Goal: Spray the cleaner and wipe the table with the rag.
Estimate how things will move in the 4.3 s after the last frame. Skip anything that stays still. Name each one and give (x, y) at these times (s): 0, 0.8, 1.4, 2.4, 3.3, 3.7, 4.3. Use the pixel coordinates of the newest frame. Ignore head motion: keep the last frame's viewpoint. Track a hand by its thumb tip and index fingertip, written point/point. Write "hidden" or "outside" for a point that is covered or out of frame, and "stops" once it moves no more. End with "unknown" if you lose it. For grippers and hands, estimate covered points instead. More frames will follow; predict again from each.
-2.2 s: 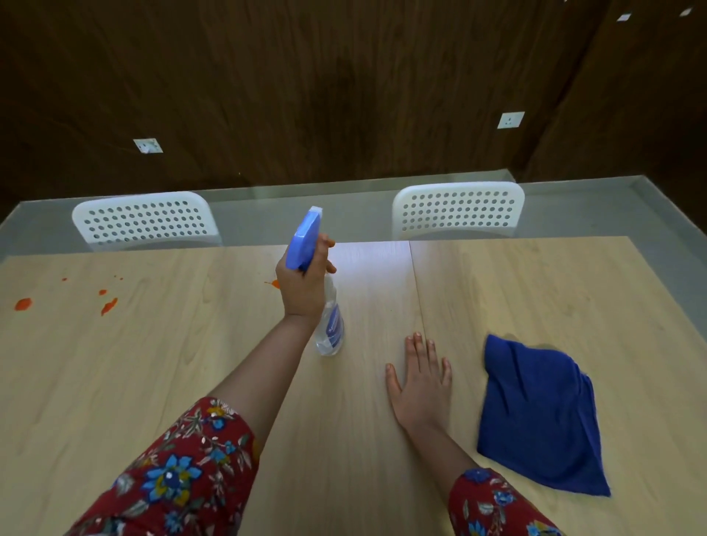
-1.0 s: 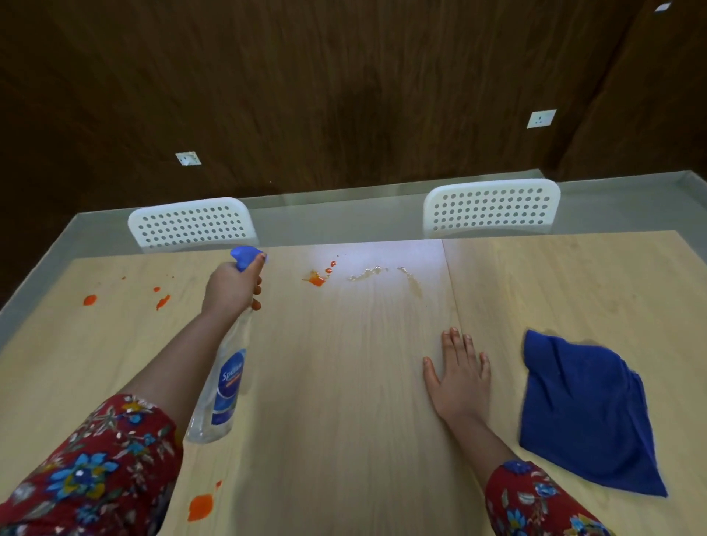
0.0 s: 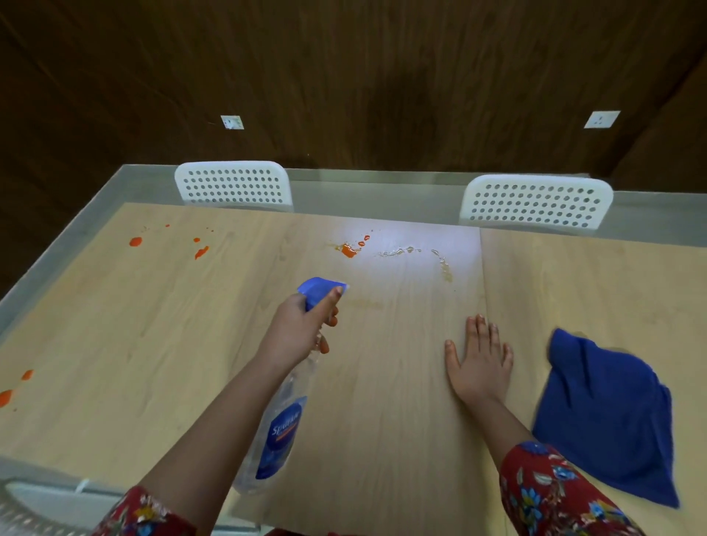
clear spray bottle with blue trigger head: (291, 389) (250, 470) (153, 491) (114, 383) (134, 326) stops
dark blue rag: (608, 412) (608, 412) (608, 412) (608, 412) (608, 412) (608, 412) (514, 324)
left hand: (338, 285)/(333, 319) (311, 360)/(319, 372) (226, 397)/(208, 428) (124, 284)/(145, 294) (267, 367)/(243, 351) (381, 352)/(387, 342) (345, 298)/(348, 275)
right hand: (454, 342)/(476, 319) (450, 344)/(471, 327) (428, 407)/(439, 393) (281, 384)/(289, 369) (326, 379)/(328, 359) (498, 385)/(494, 369) (500, 297)/(502, 291)

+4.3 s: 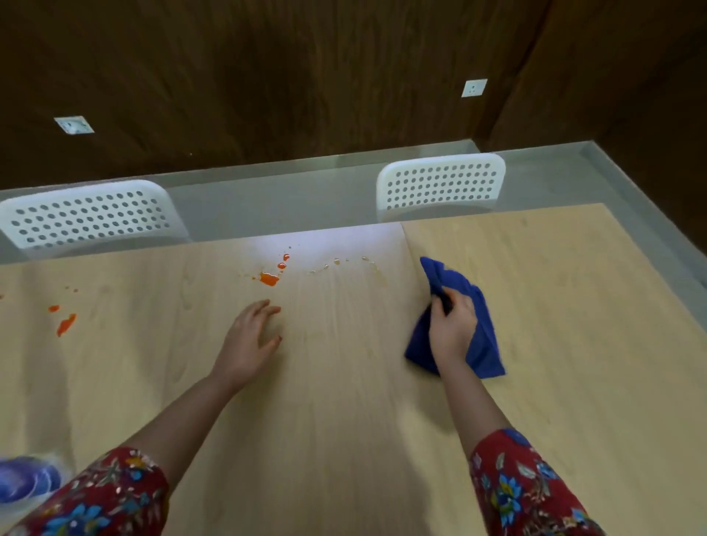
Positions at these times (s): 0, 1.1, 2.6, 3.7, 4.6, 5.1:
dark blue rag: (458, 323) (414, 267) (334, 263) (221, 289) (211, 278) (223, 270)
left hand: (279, 338)/(276, 309) (256, 301)/(240, 268) (166, 322)/(166, 302) (163, 323)/(163, 300) (160, 325)/(161, 299) (170, 323)/(174, 304)
right hand: (440, 298)/(440, 291) (393, 249)/(409, 233) (312, 252)/(320, 233) (195, 289)/(197, 262) (187, 270)/(196, 246) (200, 264)/(205, 241)

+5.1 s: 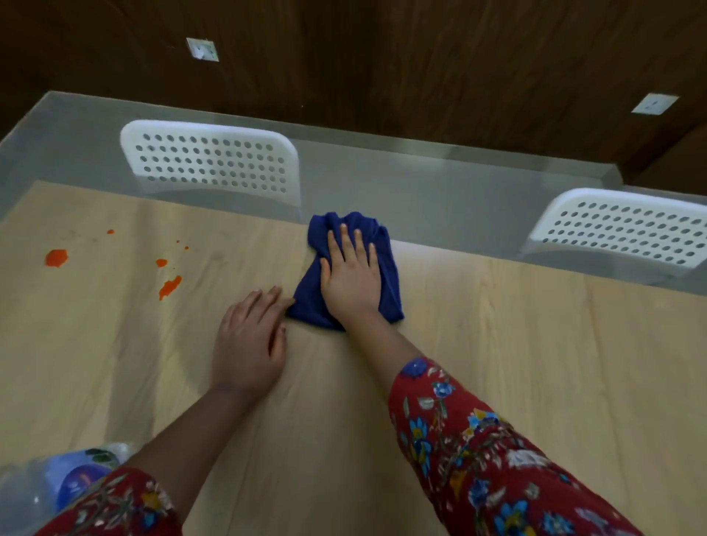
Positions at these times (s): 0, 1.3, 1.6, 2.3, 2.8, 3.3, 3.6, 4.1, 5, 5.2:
dark blue rag: (350, 274) (583, 318) (607, 491) (487, 349) (412, 318) (383, 319) (376, 466) (458, 509) (589, 418) outside
left hand: (282, 326)/(287, 299) (387, 343)/(395, 315) (389, 345)/(394, 318) (257, 377)/(264, 340) (252, 378)/(262, 340) (244, 369)/(250, 334) (245, 370)/(253, 337) (325, 427)/(325, 373) (419, 505)/(382, 401) (413, 495)/(382, 402)
right hand: (325, 257)/(334, 229) (564, 296)/(577, 276) (580, 461)/(597, 428) (459, 329)/(475, 300) (378, 312)/(381, 279) (350, 318)/(344, 286) (347, 481)/(325, 436) (421, 518)/(400, 468) (562, 403)/(564, 367) outside/(599, 534)

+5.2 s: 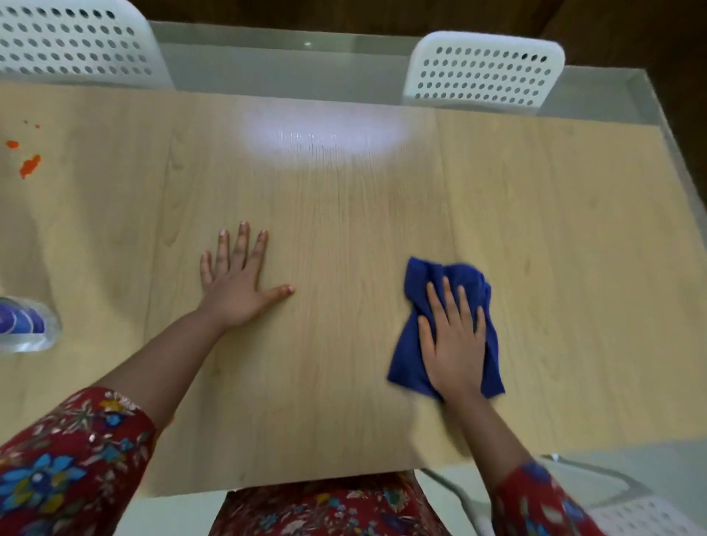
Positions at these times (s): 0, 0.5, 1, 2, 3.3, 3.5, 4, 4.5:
dark blue rag: (447, 329) (343, 300) (379, 286) (421, 386) (174, 409) (281, 386) (272, 410) (232, 435)
left hand: (295, 288)/(263, 230) (296, 374)/(273, 279) (297, 373)/(271, 278) (268, 402)/(239, 318) (83, 391)/(100, 355) (87, 391)/(101, 354) (84, 392)/(98, 352) (99, 401)/(109, 362)
right hand: (427, 319)/(436, 287) (318, 295)/(323, 260) (353, 278)/(363, 246) (391, 366)/(414, 334) (121, 424)/(130, 374) (242, 387)/(255, 343) (236, 412)/(247, 364) (188, 447)/(203, 391)

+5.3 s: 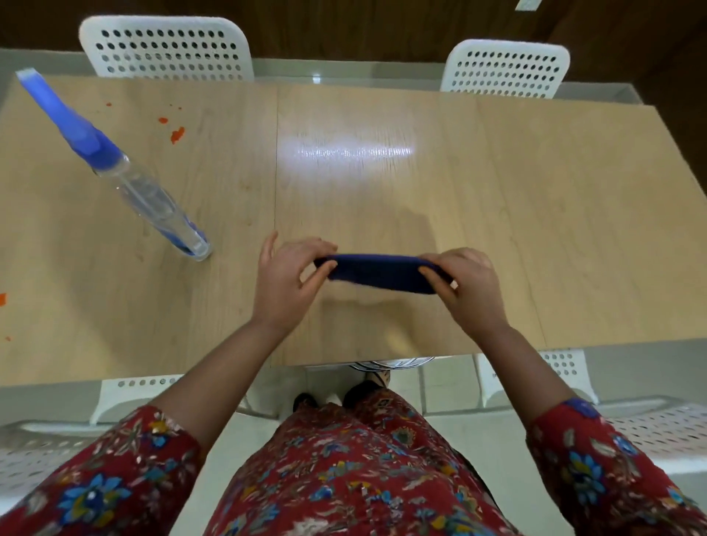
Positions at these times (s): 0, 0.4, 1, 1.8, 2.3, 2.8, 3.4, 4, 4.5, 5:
dark blue rag: (382, 272) (355, 309) (331, 292) (387, 278) (301, 271) (297, 327) (530, 292) (461, 194) (455, 163) (412, 121)
left hand: (330, 261)/(333, 255) (258, 288)/(257, 262) (250, 293)/(253, 266) (247, 296)/(251, 267) (242, 296)/(251, 267) (250, 296)/(256, 270) (341, 283)/(344, 260) (287, 204)/(284, 185) (278, 195)/(270, 178) (278, 193)/(271, 177)
right hand: (427, 264)/(421, 258) (359, 281)/(351, 260) (313, 277)/(310, 248) (373, 261)/(385, 234) (282, 255)/(293, 225) (274, 318)/(279, 286) (524, 270)/(541, 251) (451, 174)/(463, 154) (445, 141)/(456, 124) (399, 104)/(404, 86)

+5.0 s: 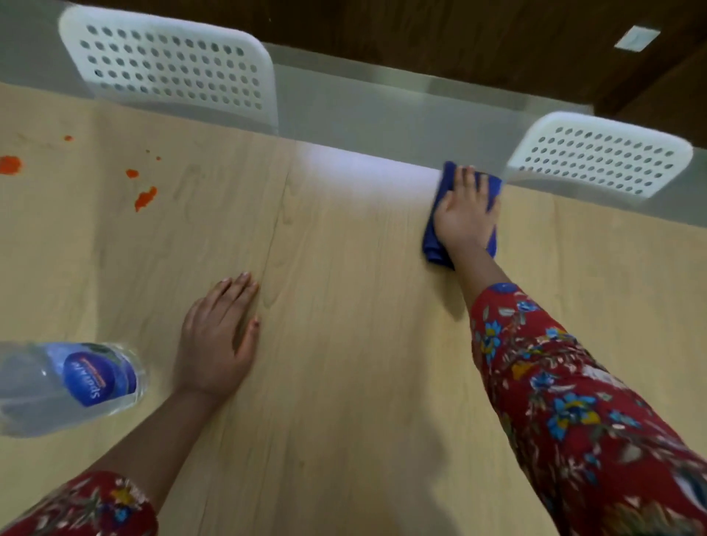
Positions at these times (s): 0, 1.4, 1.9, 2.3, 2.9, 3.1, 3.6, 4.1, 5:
clear spray bottle with blue trigger head: (28, 387) (28, 387) (28, 387) (17, 343) (100, 307) (77, 290) outside outside outside
dark blue rag: (462, 216) (324, 334) (301, 394) stops
left hand: (255, 317)/(254, 283) (214, 349)/(232, 318) outside outside (109, 177)/(120, 215) (85, 158)/(90, 192) outside outside outside
right hand: (450, 196)/(462, 170) (302, 324)/(291, 288) (208, 327)/(216, 284) (211, 320)/(225, 283) (202, 317)/(224, 282) (202, 317)/(224, 282) (186, 329)/(221, 269) (164, 346)/(221, 268) (189, 345)/(222, 271)

